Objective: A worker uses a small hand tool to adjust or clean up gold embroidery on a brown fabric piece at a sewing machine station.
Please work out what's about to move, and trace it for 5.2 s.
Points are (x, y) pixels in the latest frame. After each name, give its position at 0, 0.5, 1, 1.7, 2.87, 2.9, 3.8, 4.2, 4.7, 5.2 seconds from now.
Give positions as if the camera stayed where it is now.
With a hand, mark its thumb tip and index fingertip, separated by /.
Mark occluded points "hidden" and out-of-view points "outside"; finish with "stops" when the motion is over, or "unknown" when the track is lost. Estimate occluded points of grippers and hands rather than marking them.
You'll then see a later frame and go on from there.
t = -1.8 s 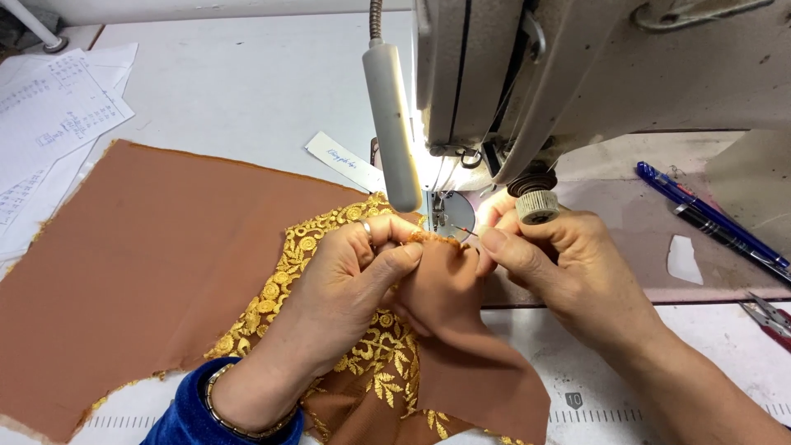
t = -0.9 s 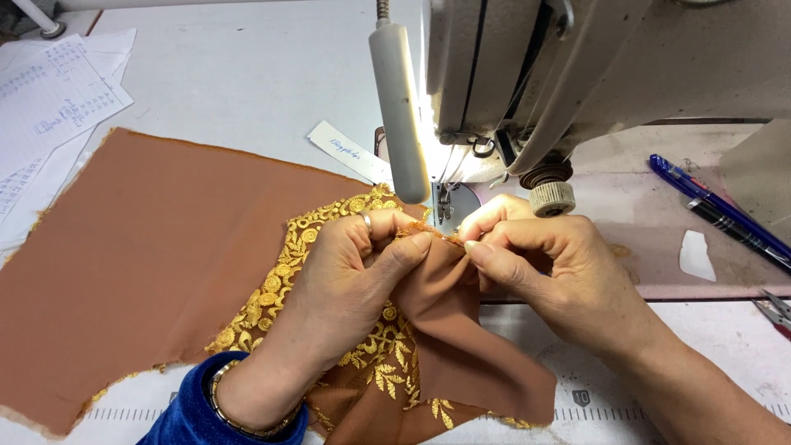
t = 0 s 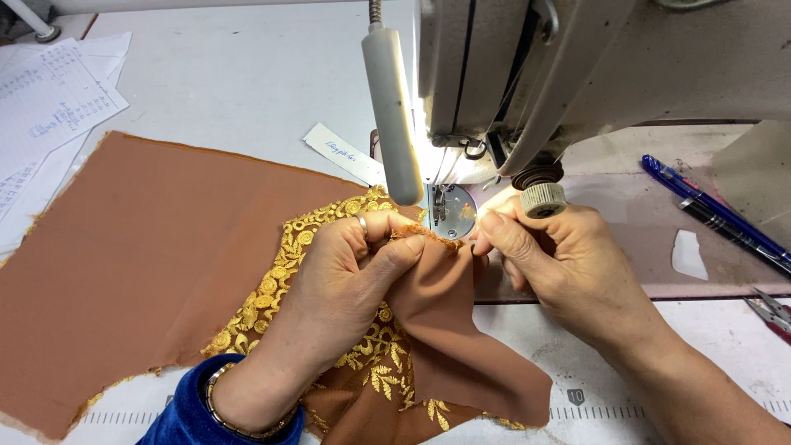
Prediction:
blue-handled seam ripper: (480, 216) (448, 243) stops
left hand: (419, 239)/(418, 273) (414, 235)/(433, 250) (427, 221)/(443, 279) (417, 223)/(429, 257) (427, 231)/(433, 260) (427, 230)/(434, 257) (416, 233)/(427, 252) (421, 229)/(429, 255) (422, 232)/(433, 256) (424, 234)/(436, 250)
right hand: (486, 218)/(480, 258) (457, 251)/(474, 304) (463, 243)/(468, 292) (457, 246)/(469, 293) (459, 245)/(472, 297) (460, 245)/(472, 297) (466, 243)/(487, 293) (463, 243)/(486, 294) (465, 244)/(488, 295) (463, 244)/(481, 296)

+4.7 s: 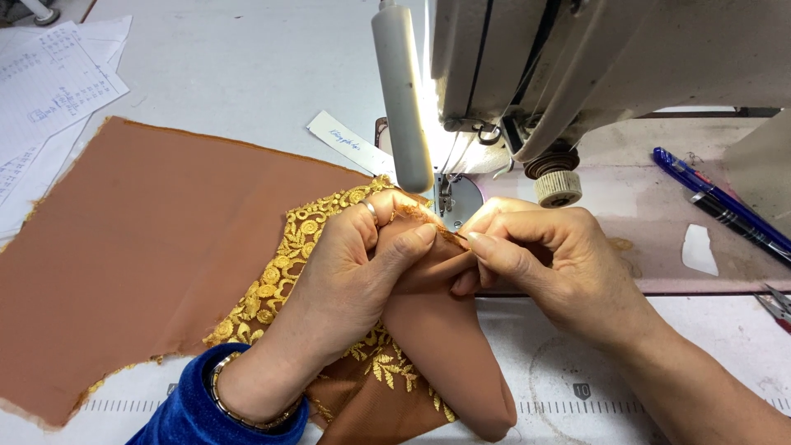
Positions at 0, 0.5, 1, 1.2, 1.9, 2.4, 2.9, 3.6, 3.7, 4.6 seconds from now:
brown fabric with gold embroidery: (256, 273) (257, 273) (256, 273) (256, 273) (257, 275) (254, 255) (258, 242) (259, 260) (261, 262) (296, 246)
blue-handled seam ripper: (463, 236) (462, 236) (461, 236) (461, 237) (505, 271) (535, 295) (632, 361) outside (772, 439) outside
small clump of orange thread scraps: (622, 244) (622, 244) (622, 244) (622, 244) (622, 244) (622, 244) (612, 256) (674, 382) (669, 374) hidden
left hand: (430, 225)/(441, 250) (432, 227)/(445, 244) (436, 227)/(448, 247) (445, 230)/(446, 247) (454, 237)/(445, 252) (436, 230)/(427, 244) (476, 271)/(459, 253) (575, 442)/(553, 402) (579, 438)/(555, 413) (549, 417)/(542, 397)
right hand: (474, 238)/(497, 290) (473, 237)/(489, 291) (470, 239)/(480, 294) (470, 242)/(470, 301) (460, 232)/(506, 276) (485, 270)/(508, 293) (666, 294)/(643, 264) outside/(705, 418) (709, 438)/(707, 410) outside

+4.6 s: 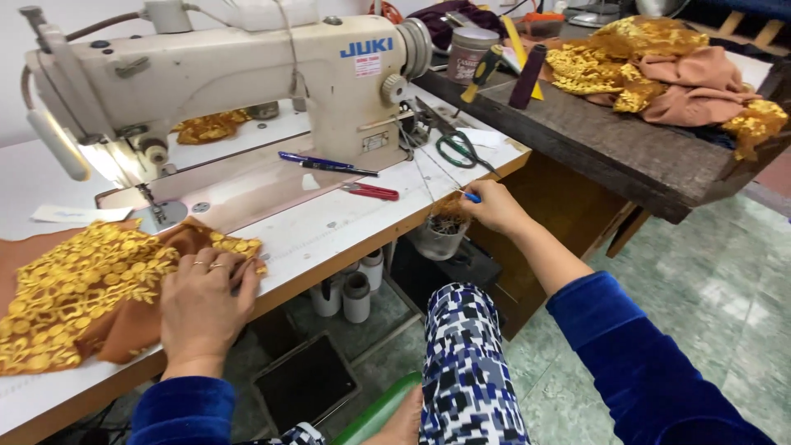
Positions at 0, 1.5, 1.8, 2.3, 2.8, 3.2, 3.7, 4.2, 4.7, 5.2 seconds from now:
brown fabric with gold embroidery: (43, 294) (174, 290) (174, 290) (174, 290) (174, 290) (174, 290) (174, 290) (34, 329) stops
blue-handled seam ripper: (472, 197) (476, 159) (480, 153) (484, 147) (494, 157) (418, 149) (293, 200) (266, 213) (270, 206) (262, 201)
left hand: (250, 272)/(240, 264) (448, 207)/(449, 188) (457, 197)/(452, 186) (443, 183)/(441, 183) (440, 178)/(432, 188) (401, 211)/(401, 209) (159, 244)/(161, 242) (203, 224)/(203, 225) (157, 242)/(163, 250) (213, 213)/(217, 216)
right hand: (457, 202)/(461, 203) (455, 168)/(461, 169) (461, 153)/(468, 167) (467, 141)/(467, 162) (477, 152)/(477, 172) (410, 145)/(421, 174) (264, 204)/(265, 204) (235, 235)/(232, 220) (244, 223)/(240, 221) (236, 213)/(236, 220)

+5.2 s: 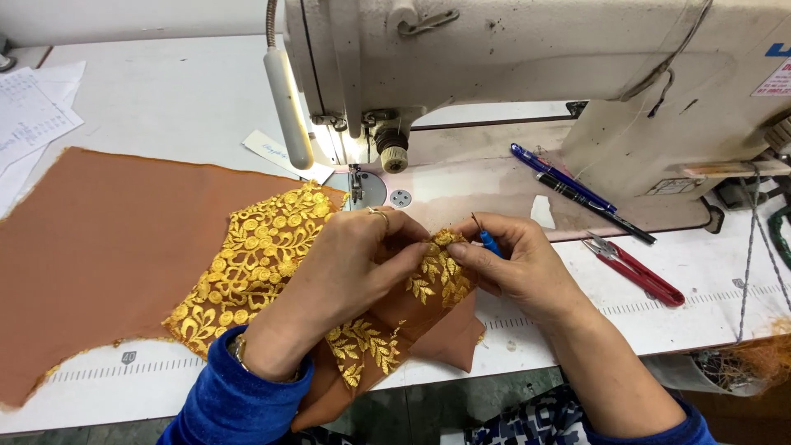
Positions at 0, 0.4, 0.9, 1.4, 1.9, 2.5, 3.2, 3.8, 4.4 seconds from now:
left hand: (427, 248)/(428, 247) (430, 244)/(432, 241) (443, 232)/(435, 229) (421, 219)/(418, 220) (441, 220)/(431, 225) (406, 218)/(399, 220) (441, 228)/(433, 228) (408, 210)/(408, 215) (405, 214)/(411, 226)
right hand: (449, 248)/(443, 250) (441, 251)/(442, 263) (444, 248)/(438, 258) (450, 241)/(447, 258) (451, 241)/(445, 255) (460, 231)/(455, 247) (453, 240)/(447, 253) (461, 239)/(448, 244) (456, 245)/(446, 249)

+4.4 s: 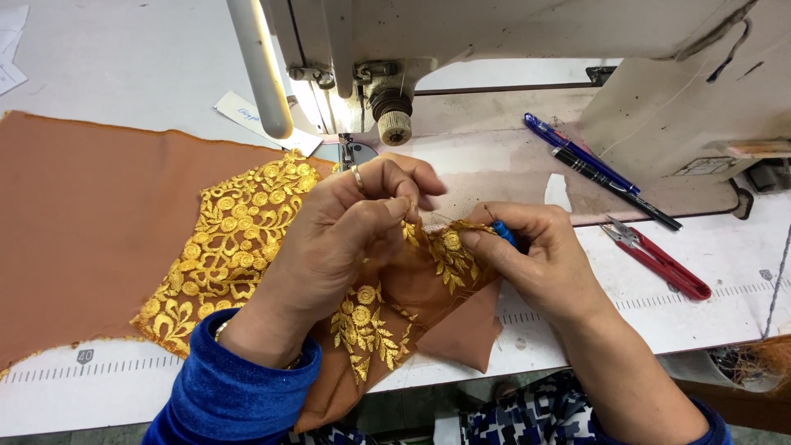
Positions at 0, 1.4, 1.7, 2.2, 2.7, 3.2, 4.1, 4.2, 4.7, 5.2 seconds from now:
left hand: (405, 201)/(412, 217) (446, 213)/(437, 192) (436, 209)/(430, 222) (426, 190)/(440, 207) (407, 176)/(413, 191) (423, 185)/(437, 201) (450, 225)/(449, 220) (449, 224)/(442, 222) (436, 216)/(434, 219) (447, 223)/(436, 229)
right hand: (462, 235)/(449, 238) (457, 235)/(467, 260) (456, 233)/(457, 258) (457, 236)/(448, 251) (453, 237)/(467, 267) (465, 236)/(462, 258) (460, 241)/(465, 264) (460, 242)/(463, 265) (466, 234)/(462, 257) (466, 235)/(462, 255)

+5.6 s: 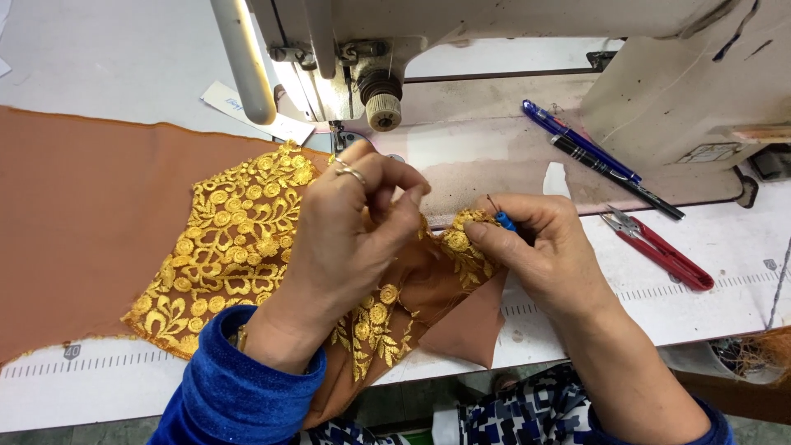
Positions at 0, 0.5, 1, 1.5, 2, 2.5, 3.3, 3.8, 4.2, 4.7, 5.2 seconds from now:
blue-handled seam ripper: (504, 220) (510, 218) (503, 227) (524, 214) (506, 226) (507, 225) (503, 228) (501, 232) (506, 229) (508, 229) (512, 224)
left hand: (416, 192)/(420, 199) (420, 183)/(407, 200) (449, 210)/(437, 219) (378, 168)/(375, 187) (448, 208)/(437, 217) (419, 181)/(421, 192) (437, 194)/(424, 211) (453, 213)/(452, 215) (450, 223)/(452, 222) (415, 197)/(422, 200) (410, 185)/(412, 189)
right hand: (466, 225)/(460, 241) (471, 220)/(468, 239) (464, 231)/(463, 255) (484, 217)/(490, 240) (470, 232)/(486, 262) (469, 230)/(489, 262) (465, 234)/(491, 264) (465, 240)/(487, 266) (468, 235)/(495, 265) (470, 235)/(502, 268) (475, 228)/(475, 251)

